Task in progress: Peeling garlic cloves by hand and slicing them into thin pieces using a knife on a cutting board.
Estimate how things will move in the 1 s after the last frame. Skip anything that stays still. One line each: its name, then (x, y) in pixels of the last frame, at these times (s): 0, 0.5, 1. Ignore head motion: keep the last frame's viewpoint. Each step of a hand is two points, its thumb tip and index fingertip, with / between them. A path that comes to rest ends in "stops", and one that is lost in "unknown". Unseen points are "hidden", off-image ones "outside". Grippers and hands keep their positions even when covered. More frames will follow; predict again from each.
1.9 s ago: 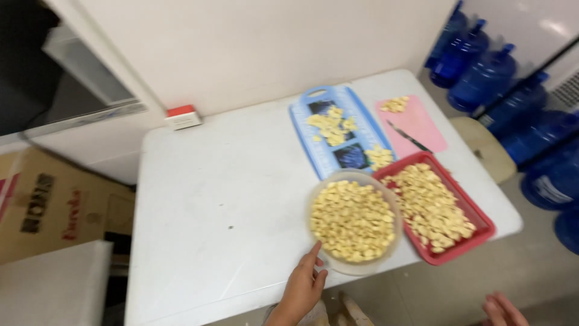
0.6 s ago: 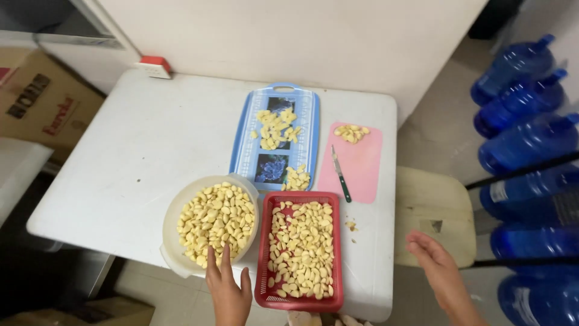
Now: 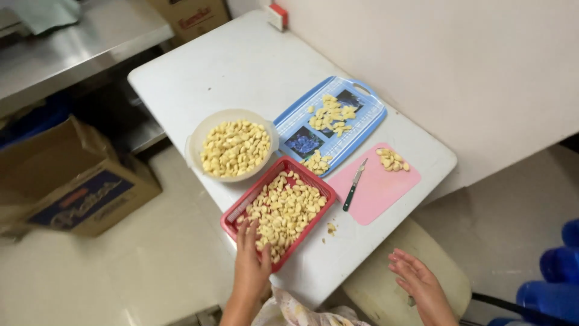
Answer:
left hand: (268, 244)/(257, 220) outside outside
right hand: (399, 262)/(394, 251) (366, 286)/(356, 274) outside

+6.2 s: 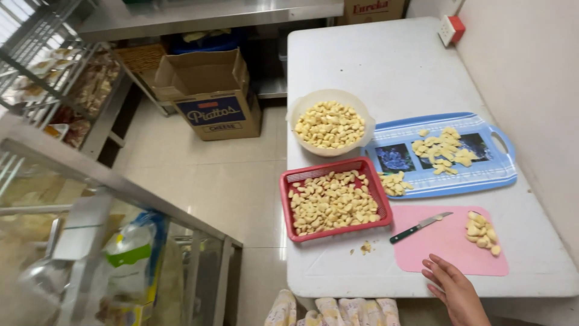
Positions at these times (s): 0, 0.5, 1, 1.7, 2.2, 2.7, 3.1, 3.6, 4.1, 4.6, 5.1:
small knife with dark green handle: (420, 226) (420, 226) (420, 226) (427, 226) (427, 236) (412, 238) (400, 237) (396, 238) (393, 238) (393, 238) (417, 266)
peeled garlic clove: hidden hidden hidden hidden hidden hidden hidden hidden (473, 233) (475, 236) (428, 257)
thin garlic slice: (439, 217) (439, 217) (439, 217) (439, 217) (438, 222) (451, 186) hidden hidden hidden hidden hidden
right hand: (434, 264)/(428, 258) (469, 200)/(464, 198) (436, 169)/(436, 163) (454, 217)/(448, 208) (445, 225)/(443, 222) (437, 190)/(436, 189) (436, 162)/(436, 160) (472, 173)/(472, 157) (474, 240)/(470, 227) (480, 239)/(473, 233) (429, 260)/(427, 255)

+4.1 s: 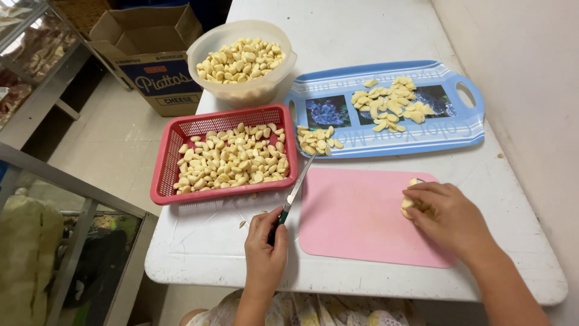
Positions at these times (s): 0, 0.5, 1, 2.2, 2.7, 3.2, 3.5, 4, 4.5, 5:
small knife with dark green handle: (289, 201) (289, 201) (313, 240) (326, 251) (321, 247) (279, 253) (271, 256) (308, 231) (334, 201) (340, 207)
peeled garlic clove: (408, 202) (403, 201) (336, 229) (335, 228) (341, 226) (343, 228) stops
left hand: (281, 226)/(282, 207) (279, 227)/(280, 208) (305, 278)/(304, 244) (315, 306)/(317, 261) (301, 307)/(311, 258) (278, 306)/(279, 261) (270, 311)/(269, 267) (302, 267)/(295, 240) (332, 232)/(330, 212) (335, 236)/(335, 215)
right hand: (408, 212)/(406, 194) (410, 206)/(402, 198) (337, 234)/(337, 228) (335, 231)/(335, 225) (341, 230)/(339, 225) (301, 226)/(292, 221) (285, 222)/(266, 215) (342, 238)/(343, 216) (349, 236)/(349, 222) (349, 236)/(347, 221)

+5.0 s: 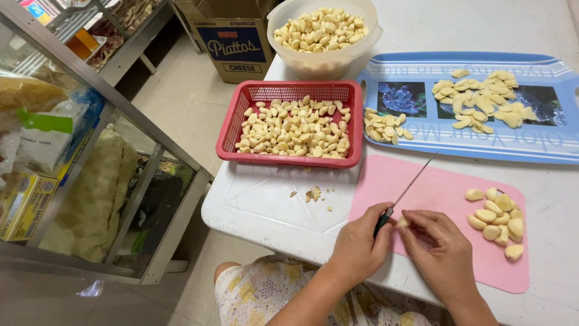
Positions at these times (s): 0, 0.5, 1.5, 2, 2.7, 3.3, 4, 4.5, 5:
small knife with dark green handle: (399, 198) (399, 200) (399, 202) (399, 201) (386, 230) (389, 237) stops
left hand: (387, 226)/(391, 205) (386, 227)/(390, 206) (387, 228)/(390, 207) (387, 228)/(390, 207) (371, 271)/(375, 236) (371, 288)/(377, 247) (375, 287)/(381, 245) (372, 285)/(380, 244) (371, 281)/(381, 241)

